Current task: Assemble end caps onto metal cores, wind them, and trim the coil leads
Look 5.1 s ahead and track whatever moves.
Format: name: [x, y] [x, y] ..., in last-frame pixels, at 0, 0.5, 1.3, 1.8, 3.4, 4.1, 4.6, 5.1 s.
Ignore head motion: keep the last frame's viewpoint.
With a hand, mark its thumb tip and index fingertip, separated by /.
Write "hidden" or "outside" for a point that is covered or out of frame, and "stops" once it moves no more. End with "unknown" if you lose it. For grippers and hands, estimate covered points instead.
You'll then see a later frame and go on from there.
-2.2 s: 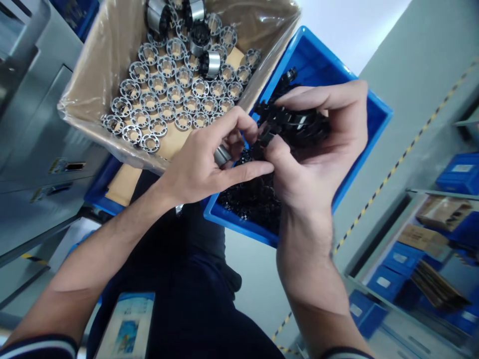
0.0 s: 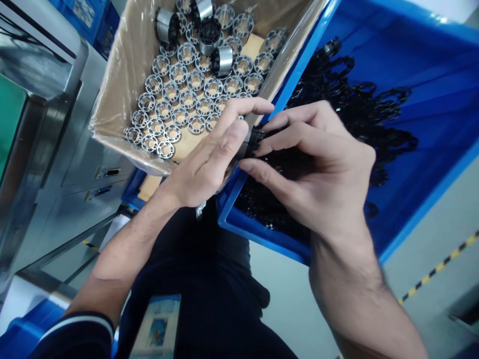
silver cylindrical metal core: [224, 135] [205, 134] [213, 144] [210, 137] [231, 136] [180, 153] hidden hidden
silver cylindrical metal core: hidden hidden hidden hidden hidden hidden [216, 87] [255, 130]
silver cylindrical metal core: hidden hidden hidden hidden hidden hidden [209, 133] [235, 163]
bunch of black plastic end caps: [288, 160] [326, 147] [308, 144] [311, 140] [277, 157] [290, 149] [304, 159] [313, 144]
right hand: [240, 161]/[249, 161] [278, 168]/[313, 146] [272, 153]/[286, 142] [282, 136]/[278, 115] [237, 154]/[244, 136] [247, 145]/[265, 126] [268, 154]/[286, 132] [268, 124]/[281, 138]

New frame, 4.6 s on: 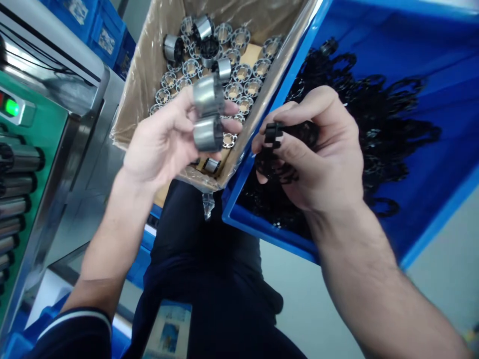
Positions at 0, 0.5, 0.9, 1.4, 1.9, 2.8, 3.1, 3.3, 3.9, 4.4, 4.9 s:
silver cylindrical metal core: [208, 96] [246, 128] [248, 135] [230, 141] [215, 136] [239, 138] [242, 141] [242, 141] [209, 128] [197, 164] hidden
silver cylindrical metal core: [208, 134] [233, 159] hidden hidden hidden hidden hidden hidden [210, 161] [167, 129] [224, 130]
bunch of black plastic end caps: [288, 150] [297, 136] [298, 143] [306, 136] [302, 131] [288, 134] [284, 138] [284, 139] [298, 128] [276, 152] [286, 147]
left hand: [213, 107]/[222, 104] [243, 111]/[274, 99] [243, 119]/[279, 97] [268, 145]/[251, 141] [260, 122]/[242, 131] [233, 115]/[249, 121] [235, 114]/[261, 114] [238, 124]/[266, 121] [201, 93]/[212, 82] [196, 129]/[189, 87] [198, 91]/[240, 128]
right hand: [253, 146]/[274, 128] [255, 122]/[271, 133] [259, 132]/[262, 136] [321, 86]/[300, 101] [251, 150]/[264, 111] [262, 128]/[262, 127] [251, 135]/[258, 135] [254, 133]/[261, 137] [267, 118]/[288, 122] [240, 153]/[261, 129] [231, 166]/[266, 116]

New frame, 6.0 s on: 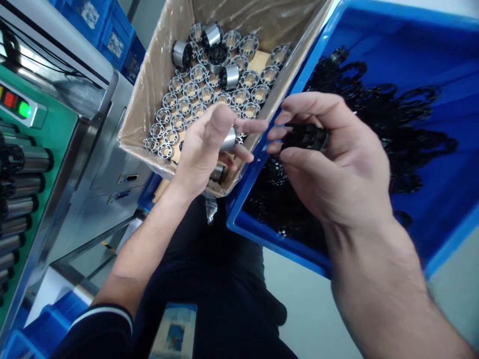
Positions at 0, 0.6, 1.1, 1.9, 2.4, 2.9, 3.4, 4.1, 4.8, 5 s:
silver cylindrical metal core: [228, 139] [236, 136] [244, 137] [246, 141] [243, 143] [202, 150] [202, 150] hidden hidden hidden
silver cylindrical metal core: hidden hidden hidden hidden hidden hidden hidden [234, 120] [243, 153] [246, 163]
bunch of black plastic end caps: [305, 139] [278, 141] hidden hidden hidden hidden hidden hidden hidden hidden
bunch of black plastic end caps: hidden hidden hidden hidden hidden hidden hidden [283, 158] [296, 137] [305, 144]
left hand: [224, 86]/[243, 129] [223, 91]/[248, 133] [255, 111]/[256, 121] [248, 109]/[256, 124] [275, 123]/[265, 125] [190, 142]/[188, 130] [160, 147]/[166, 140] [236, 119]/[244, 119] [292, 180]/[267, 155] [289, 175]/[265, 163]
right hand: [259, 155]/[285, 107] [234, 168]/[261, 113] [236, 169]/[261, 125] [240, 164]/[258, 133] [244, 161]/[266, 126] [278, 154]/[271, 141] [260, 181]/[255, 165] [277, 171]/[271, 161] [260, 152]/[289, 137] [260, 169]/[300, 138]

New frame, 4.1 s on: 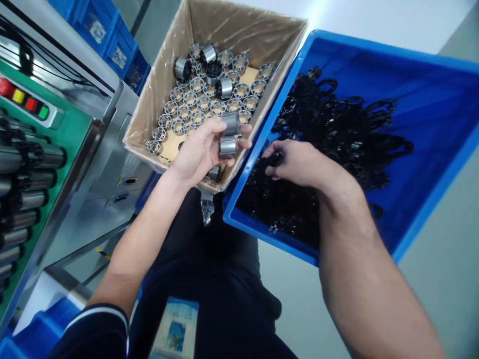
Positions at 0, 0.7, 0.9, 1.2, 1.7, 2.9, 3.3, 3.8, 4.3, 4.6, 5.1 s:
silver cylindrical metal core: [230, 124] [238, 151] [240, 159] [233, 152] [228, 146] [239, 144] [240, 147] [210, 134] [242, 142] [243, 146] [219, 136]
silver cylindrical metal core: [228, 148] hidden hidden hidden hidden hidden hidden hidden [227, 168] [215, 160] [200, 152]
bunch of black plastic end caps: [274, 160] [280, 136] [286, 141] [274, 143] [264, 148] [267, 152] [269, 156] [270, 142] [273, 143] [275, 145] hidden
left hand: [232, 122]/[238, 123] [278, 172]/[258, 153] [275, 168]/[256, 158] [258, 154]/[249, 148] [257, 147]/[244, 143] [238, 133]/[258, 127] [242, 140]/[269, 124] [225, 113]/[237, 113] [236, 127]/[254, 121] [244, 125]/[259, 126] [237, 138]/[234, 125]
right hand: [270, 171]/[263, 162] [251, 148]/[275, 137] [252, 162]/[283, 137] [257, 154]/[252, 142] [242, 160]/[253, 150] [230, 160]/[250, 164] [232, 161]/[255, 163] [255, 147]/[258, 129] [244, 134]/[251, 132] [252, 133]/[253, 135] [284, 130]/[275, 122]

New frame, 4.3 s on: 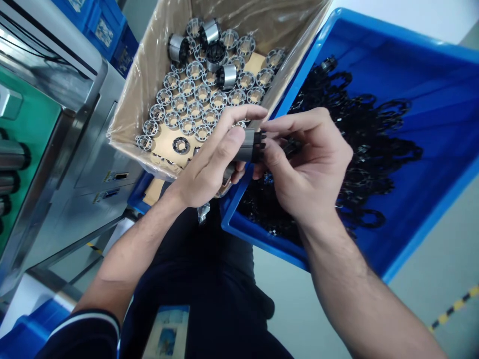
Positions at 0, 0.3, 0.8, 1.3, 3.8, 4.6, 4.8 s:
silver cylindrical metal core: [246, 145] [248, 149] [218, 134] [202, 155] hidden hidden hidden
silver cylindrical metal core: [227, 174] [211, 162] [195, 152] [185, 145] [258, 159] [240, 139] [243, 140]
bunch of black plastic end caps: hidden hidden hidden [259, 165] [301, 163] [305, 150] [301, 150]
left hand: [241, 126]/[261, 119] [252, 125]/[267, 125] [240, 139]/[236, 122] [204, 153]/[195, 143] [256, 125]/[273, 129] [233, 99]/[250, 125] [242, 109]/[252, 126]
right hand: [251, 135]/[258, 132] [259, 135]/[260, 136] [294, 130]/[284, 120] [250, 177]/[252, 169] [269, 146]/[262, 150] [256, 159]/[280, 122] [247, 161]/[270, 112]

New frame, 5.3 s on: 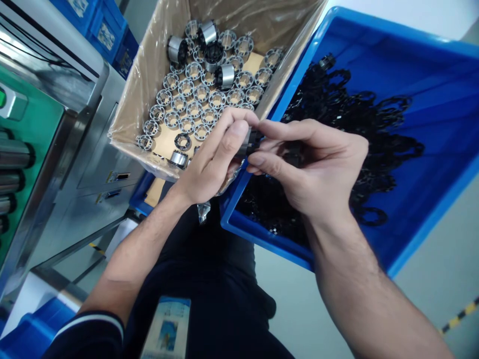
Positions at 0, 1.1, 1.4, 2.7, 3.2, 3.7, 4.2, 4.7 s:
silver cylindrical metal core: [244, 140] [163, 137] stops
silver cylindrical metal core: hidden hidden hidden hidden [209, 97] [232, 129] [227, 139] [235, 139]
silver cylindrical metal core: hidden hidden hidden hidden [200, 135] [228, 159] [223, 164] [227, 165]
bunch of black plastic end caps: [293, 153] [261, 144] [273, 134] [306, 111] [317, 137] [287, 151] [277, 159] [286, 157]
black plastic end cap ring: hidden hidden hidden hidden [290, 100] [250, 129] [237, 140] [245, 138]
left hand: [247, 112]/[257, 131] [141, 136]/[146, 129] [150, 130]/[140, 131] [158, 135]/[145, 130] [209, 55]/[229, 84] [241, 94]/[249, 117] [245, 108]/[253, 123] [247, 102]/[263, 121]
right hand: [238, 154]/[254, 134] [248, 152]/[254, 150] [270, 138]/[263, 135] [290, 110]/[291, 86] [277, 135]/[307, 78] [232, 162]/[264, 110] [243, 158]/[244, 124] [249, 152]/[259, 119]

